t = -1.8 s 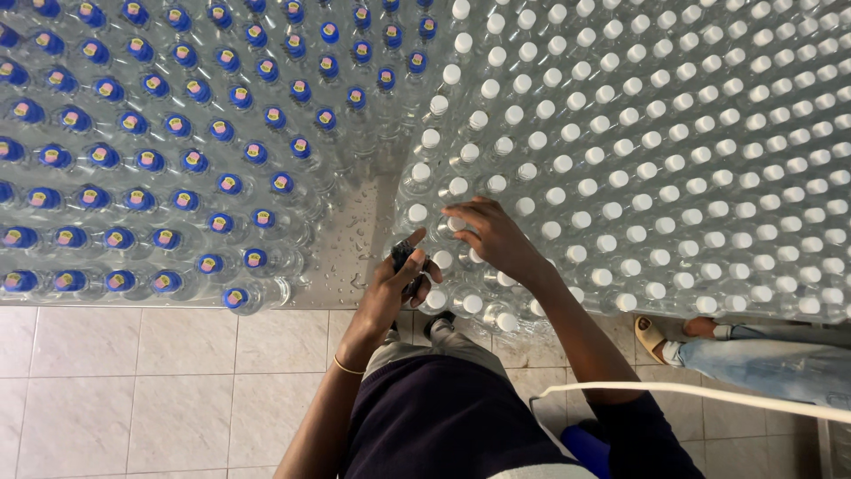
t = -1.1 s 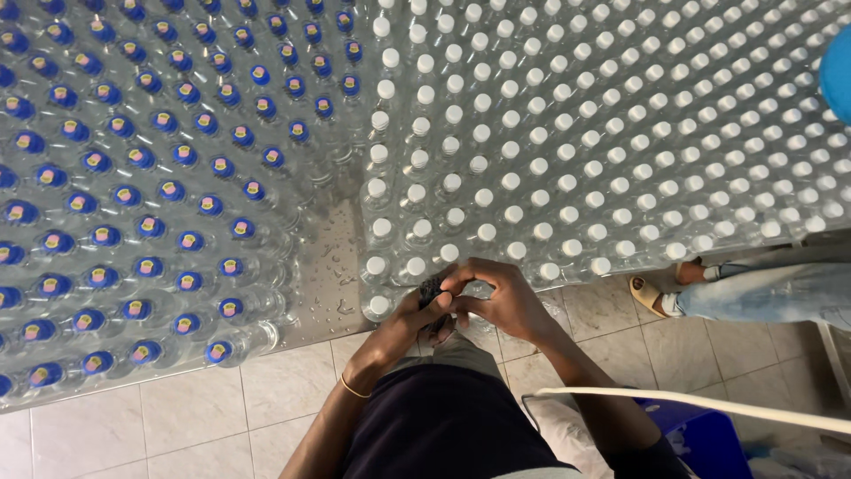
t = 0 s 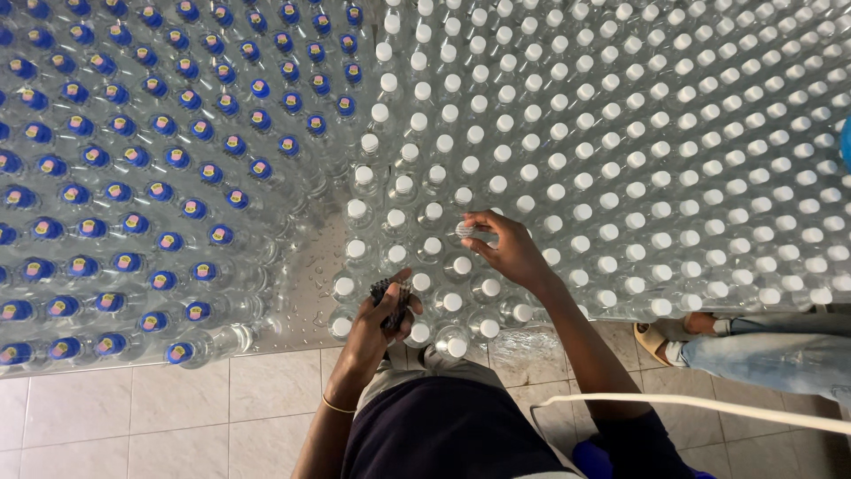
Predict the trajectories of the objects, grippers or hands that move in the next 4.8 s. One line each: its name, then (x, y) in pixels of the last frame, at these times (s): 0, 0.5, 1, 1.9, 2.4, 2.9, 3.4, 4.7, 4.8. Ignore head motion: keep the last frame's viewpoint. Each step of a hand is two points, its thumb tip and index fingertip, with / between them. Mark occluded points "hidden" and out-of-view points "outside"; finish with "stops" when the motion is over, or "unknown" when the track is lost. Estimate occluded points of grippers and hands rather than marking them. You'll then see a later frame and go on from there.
bunch of dark plastic cap seals: (390, 301) (410, 302) (444, 337) (318, 371) (320, 366) (337, 363) (393, 367) (403, 311) (406, 312)
left hand: (392, 284)/(409, 273) (414, 287)/(425, 272) (459, 335)/(473, 349) (318, 359)/(333, 332) (320, 354)/(336, 328) (338, 351)/(350, 324) (405, 359)/(416, 323) (413, 301)/(408, 279) (416, 300)/(413, 280)
right hand: (464, 241)/(465, 224) (465, 244)/(455, 208) (459, 344)/(458, 324) (372, 317)/(372, 302) (377, 306)/(378, 301) (377, 308)/(366, 283) (411, 368)/(405, 345) (418, 289)/(419, 279) (418, 288)/(417, 283)

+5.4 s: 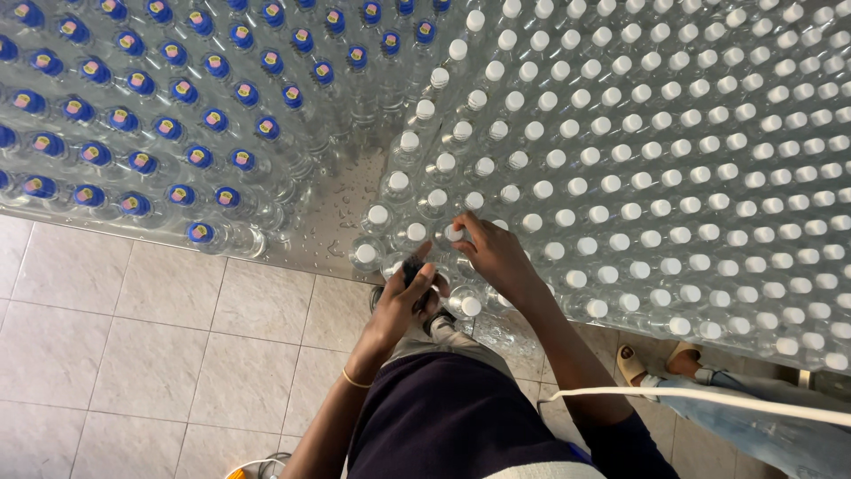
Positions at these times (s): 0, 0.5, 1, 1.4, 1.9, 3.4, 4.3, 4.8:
bunch of dark plastic cap seals: (415, 275) (399, 313) (361, 321) (365, 309) (372, 306) (376, 308) (388, 325) (415, 315)
clear plastic cap seal: hidden hidden (398, 299) (391, 272) (392, 275) (396, 270) hidden hidden
left hand: (428, 266)/(434, 248) (412, 309)/(431, 297) (373, 310)/(395, 287) (373, 301)/(380, 273) (384, 301)/(387, 272) (392, 305)/(384, 266) (397, 318)/(419, 301) (429, 306)/(426, 273)
right hand: (451, 243)/(453, 229) (413, 329)/(415, 307) (400, 298)/(397, 287) (404, 264)/(389, 256) (400, 275)/(399, 274) (393, 282)/(386, 256) (447, 290)/(449, 276) (450, 278)/(441, 268)

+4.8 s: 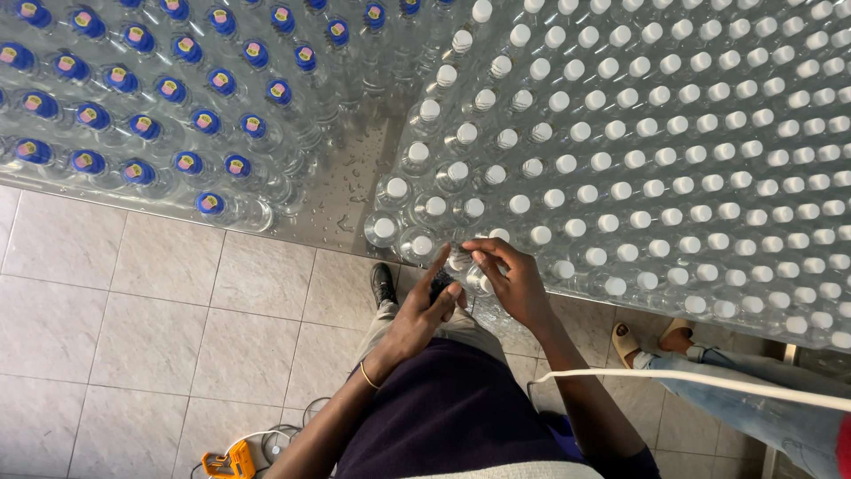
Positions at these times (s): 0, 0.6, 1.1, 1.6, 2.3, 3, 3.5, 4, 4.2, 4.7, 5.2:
bunch of dark plastic cap seals: (437, 291) (444, 293) (431, 303) (474, 300) (493, 261) (489, 256) (491, 260) (479, 266) (456, 271) (465, 307) (471, 321)
left hand: (454, 283)/(447, 249) (462, 296)/(451, 250) (445, 300)/(451, 272) (491, 300)/(508, 286) (511, 245)/(511, 231) (508, 246)/(500, 225) (511, 252)/(494, 234) (502, 261)/(484, 235) (474, 266)/(460, 237) (476, 309)/(474, 268) (490, 317)/(507, 323)
right hand: (474, 254)/(465, 244) (454, 268)/(462, 263) (464, 298)/(470, 276) (493, 305)/(494, 292) (531, 232)/(516, 221) (529, 230)/(523, 227) (509, 242)/(511, 226) (499, 252)/(499, 228) (501, 251)/(494, 235) (485, 325)/(485, 299) (499, 323)/(506, 308)

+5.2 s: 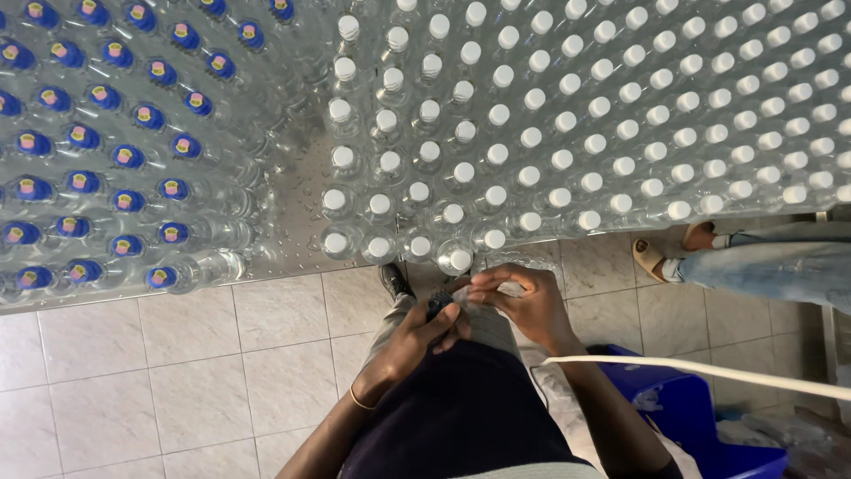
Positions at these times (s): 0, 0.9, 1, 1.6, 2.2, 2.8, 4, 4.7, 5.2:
bunch of dark plastic cap seals: (440, 307) (457, 300) (458, 298) (453, 304) (341, 349) (248, 265) (483, 343) (483, 295) (487, 231)
clear bottle with white cap: (459, 259) (459, 259) (463, 258) (459, 256) (391, 296) (280, 233) (291, 230) stops
clear plastic cap seal: (464, 293) (472, 265) hidden hidden hidden hidden hidden hidden hidden
left hand: (455, 299)/(480, 297) (467, 295)/(459, 261) (470, 295)/(458, 261) (462, 294)/(450, 261) (329, 340)/(346, 301) (228, 253)/(242, 231) (500, 350)/(495, 295) (492, 287)/(484, 246) (499, 215)/(503, 199)
right hand: (470, 299)/(473, 283) (471, 280)/(470, 249) (472, 279)/(474, 244) (464, 283)/(475, 231) (385, 332)/(379, 272) (272, 264)/(211, 203) (496, 345)/(494, 337) (520, 193)/(510, 177) (503, 208)/(502, 188)

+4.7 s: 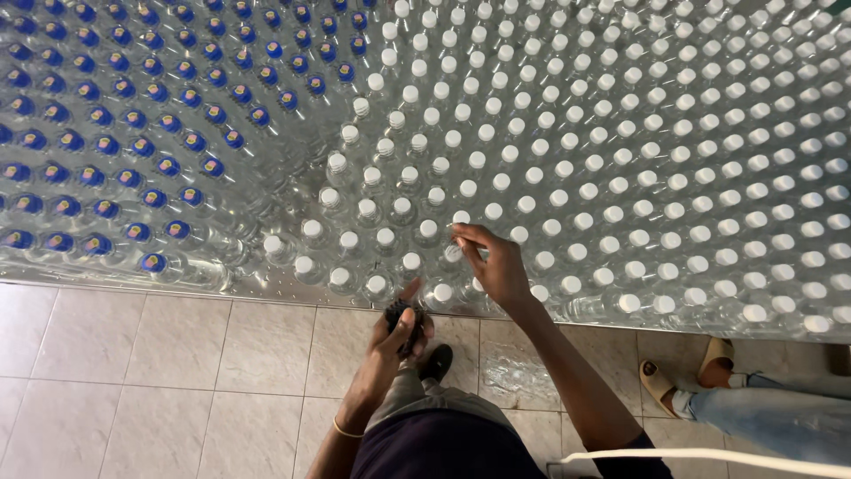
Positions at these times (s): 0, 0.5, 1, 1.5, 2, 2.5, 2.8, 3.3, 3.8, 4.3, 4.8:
bunch of dark plastic cap seals: (404, 321) (428, 271) (410, 265) (402, 262) (367, 260) (363, 261) (364, 261) (402, 273) (412, 262) (431, 238) (423, 230)
left hand: (409, 310)/(419, 281) (436, 256)/(449, 249) (417, 249)/(431, 237) (414, 253)/(441, 259) (372, 245)/(386, 230) (367, 244)/(381, 229) (369, 246)/(380, 229) (409, 267)/(427, 247) (421, 251)/(436, 240) (441, 227)/(456, 221) (429, 216)/(450, 210)
right hand: (460, 242)/(453, 228) (448, 257)/(449, 239) (444, 253)/(445, 229) (420, 276)/(419, 253) (423, 202)/(419, 194) (417, 229)/(418, 212) (414, 238)/(407, 203) (417, 280)/(414, 269) (451, 237)/(445, 224) (453, 236)/(451, 216) (460, 217)/(458, 203)

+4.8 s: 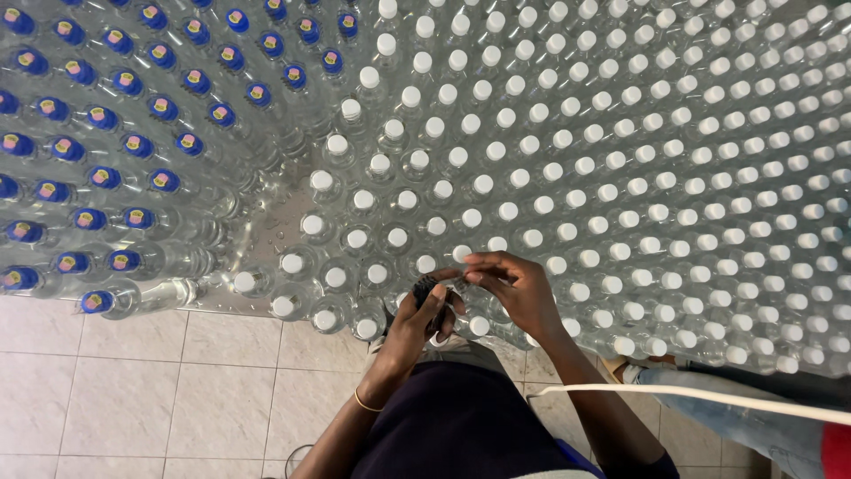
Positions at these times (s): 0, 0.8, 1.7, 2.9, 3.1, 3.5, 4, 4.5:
bunch of dark plastic cap seals: (428, 294) (428, 296) (432, 287) (422, 303) (436, 310) (433, 300) (409, 301) (419, 299)
clear plastic cap seal: (457, 282) (456, 289) (459, 251) hidden hidden hidden hidden hidden
clear plastic cap seal: hidden hidden hidden hidden hidden (456, 277) (469, 219) (471, 216)
left hand: (437, 283)/(458, 268) (435, 285)/(462, 276) (441, 273)/(450, 255) (428, 286)/(440, 268) (449, 297)/(468, 276) (440, 284)/(458, 272) (411, 286)/(428, 270) (423, 281)/(437, 264)
right hand: (469, 278)/(467, 259) (461, 286)/(467, 263) (469, 242)/(454, 231) (449, 294)/(447, 270) (450, 315)/(450, 291) (465, 277)/(461, 261) (480, 219)/(468, 210) (466, 230)/(462, 208)

